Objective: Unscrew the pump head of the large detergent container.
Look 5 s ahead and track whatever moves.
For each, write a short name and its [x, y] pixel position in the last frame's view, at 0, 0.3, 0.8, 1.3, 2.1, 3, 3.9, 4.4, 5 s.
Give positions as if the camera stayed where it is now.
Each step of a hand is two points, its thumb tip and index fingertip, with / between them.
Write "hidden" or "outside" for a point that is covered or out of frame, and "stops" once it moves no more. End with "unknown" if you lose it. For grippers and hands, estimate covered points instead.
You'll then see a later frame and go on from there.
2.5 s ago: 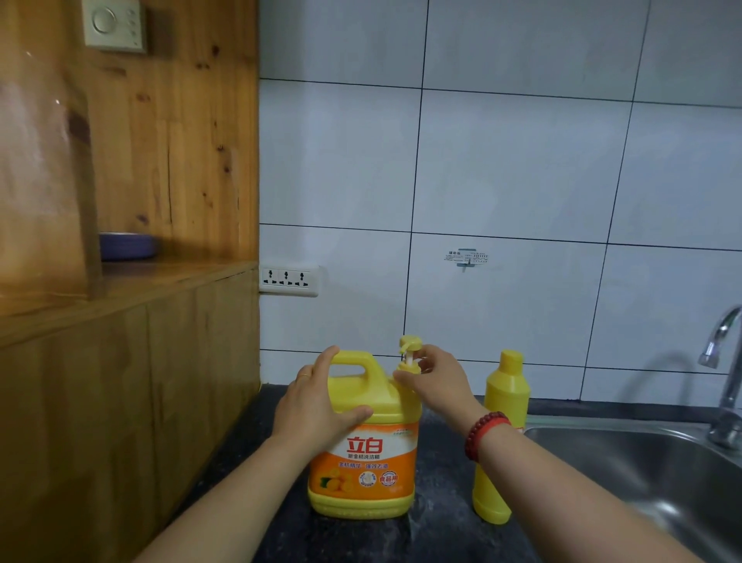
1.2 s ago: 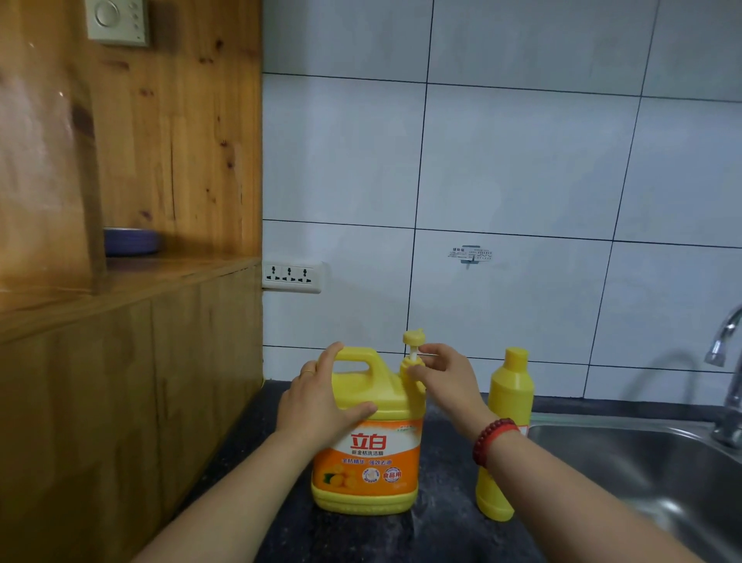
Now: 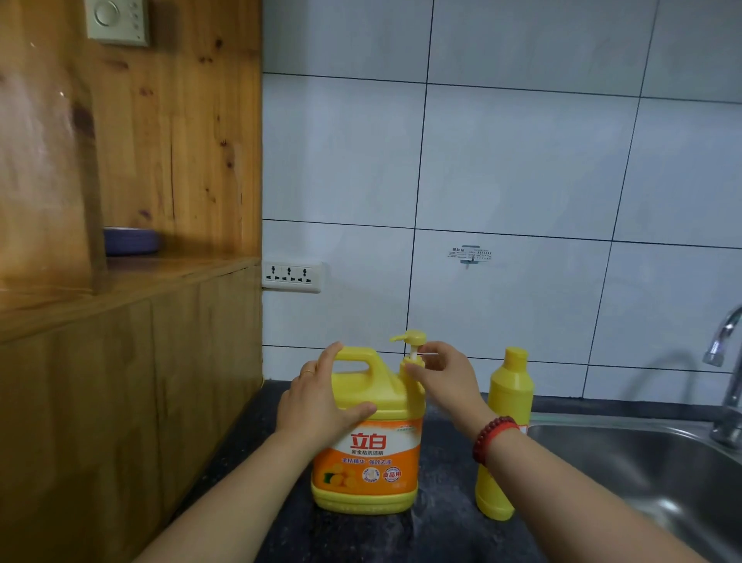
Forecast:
yellow pump head with white tube: [414, 353] [414, 354] [414, 354] [414, 355] [423, 329] [430, 285] [455, 244] [463, 226] [490, 193]
right hand: [403, 360]/[413, 349] [401, 363]/[411, 353] [404, 363]/[414, 350] [391, 364]/[412, 355] [409, 336]/[412, 331] [415, 287]/[421, 282] [439, 243]/[446, 232] [446, 222]/[455, 215] [471, 196]/[484, 171]

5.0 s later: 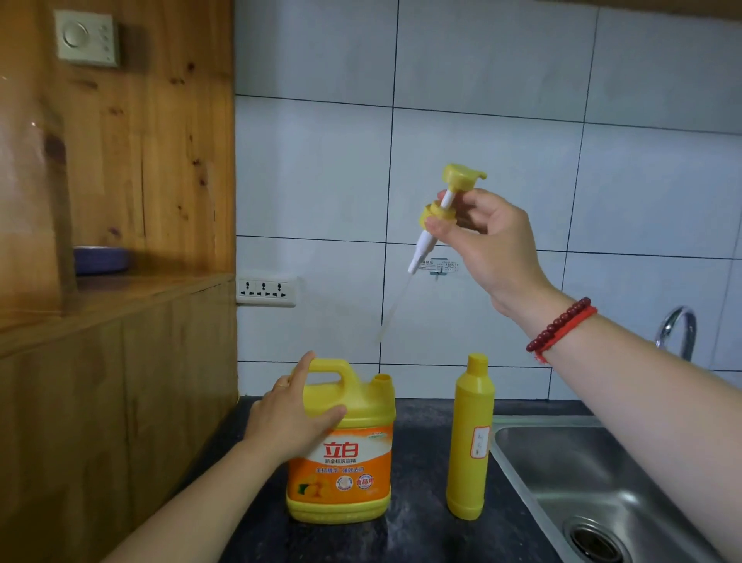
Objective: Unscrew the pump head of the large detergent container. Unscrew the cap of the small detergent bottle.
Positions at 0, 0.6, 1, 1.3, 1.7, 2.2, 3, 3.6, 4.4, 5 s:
yellow pump head with white tube: [437, 217] [373, 386] [327, 392] [235, 445] [226, 513] stops
left hand: [344, 403]/[308, 345] [369, 356]/[401, 390] [338, 380]/[340, 393] [249, 435]/[239, 459] [236, 505]/[210, 520] [239, 504]/[210, 517] [312, 336]/[300, 315] [504, 401]/[464, 375] [501, 394]/[478, 387] [498, 393]/[476, 384]
right hand: [424, 219]/[433, 197] [379, 379]/[369, 348] [397, 403]/[383, 339] [441, 402]/[427, 355] [458, 401]/[444, 364] [491, 399]/[477, 361] [480, 344]/[488, 333] [458, 354]/[477, 356] [456, 358]/[493, 363] [466, 358]/[458, 359]

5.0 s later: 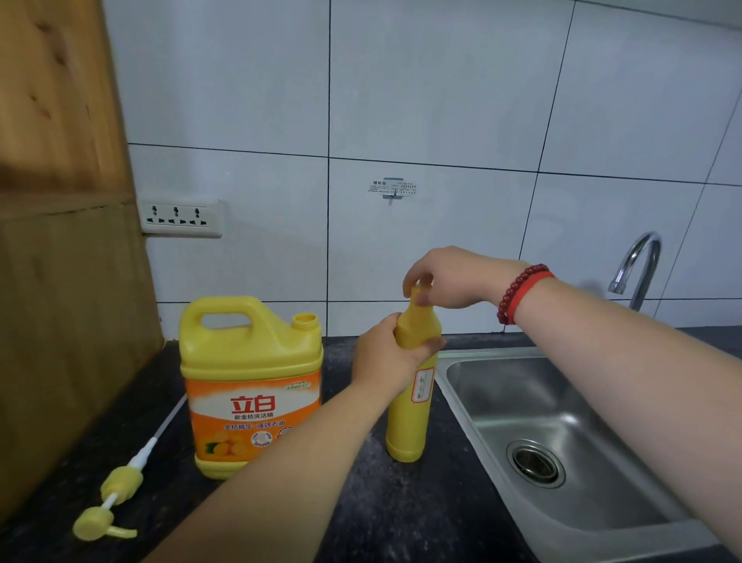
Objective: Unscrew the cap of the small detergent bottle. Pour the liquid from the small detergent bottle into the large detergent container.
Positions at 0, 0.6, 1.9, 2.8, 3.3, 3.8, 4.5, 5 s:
small yellow bottle cap: [421, 295] [424, 291] [423, 285] [427, 234] [491, 387] [458, 476] stops
small slim yellow detergent bottle: [414, 385] [415, 386] [413, 385] [414, 386] [415, 386] [418, 386] [417, 385] [424, 373]
left hand: [444, 332]/[422, 322] [447, 332]/[420, 319] [446, 335]/[418, 320] [446, 338]/[420, 328] [445, 338]/[416, 322] [443, 338]/[385, 304] [443, 336]/[384, 306] [438, 310]/[372, 277]
right hand: [410, 292]/[402, 293] [396, 286]/[402, 267] [404, 283]/[399, 262] [422, 238]/[424, 226] [480, 400]/[481, 372] [450, 475]/[450, 444] [454, 500]/[452, 451] [396, 422]/[433, 342]

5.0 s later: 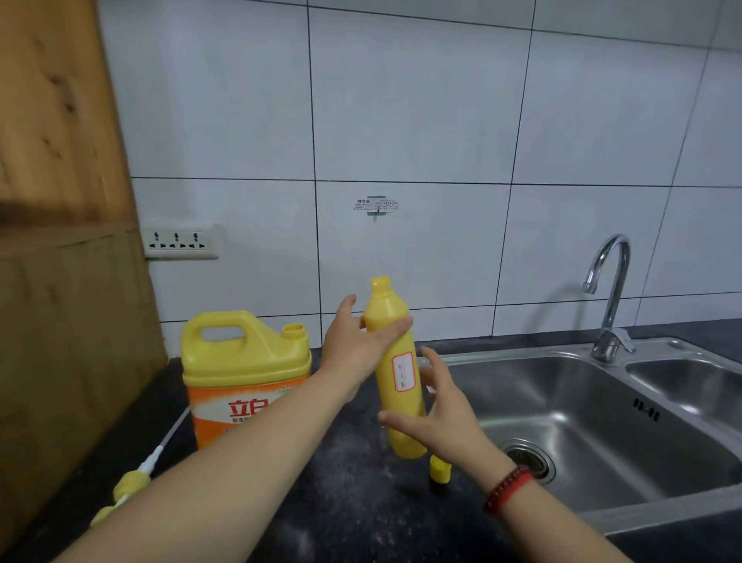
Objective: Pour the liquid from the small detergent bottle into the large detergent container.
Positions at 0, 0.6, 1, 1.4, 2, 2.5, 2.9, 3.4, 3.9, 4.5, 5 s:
small slim yellow detergent bottle: [397, 370] [377, 349] [371, 332] [381, 336] [388, 319] [392, 318] [393, 313] [393, 313] [394, 311] stops
left hand: [409, 315]/[353, 288] [254, 304]/[257, 276] [215, 347]/[238, 293] [211, 354]/[227, 295] [211, 359]/[225, 297] stops
right hand: [375, 417]/[408, 344] [366, 387]/[373, 333] [383, 365]/[366, 315] [395, 363]/[377, 319] [402, 342]/[379, 296] [408, 329]/[377, 292] [411, 318]/[375, 288] [410, 317]/[371, 286] [411, 313]/[371, 284] [410, 307]/[369, 280] [407, 303]/[366, 277]

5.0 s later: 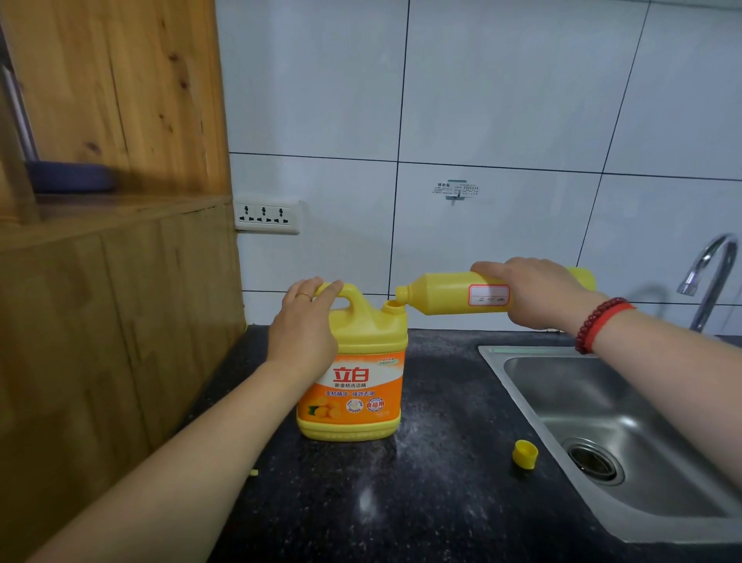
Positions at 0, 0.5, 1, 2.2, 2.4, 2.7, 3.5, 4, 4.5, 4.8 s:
right hand: [509, 289]/[466, 260] [509, 287]/[466, 258] [508, 286]/[465, 256] [509, 283]/[465, 253] [510, 280]/[465, 250] stops

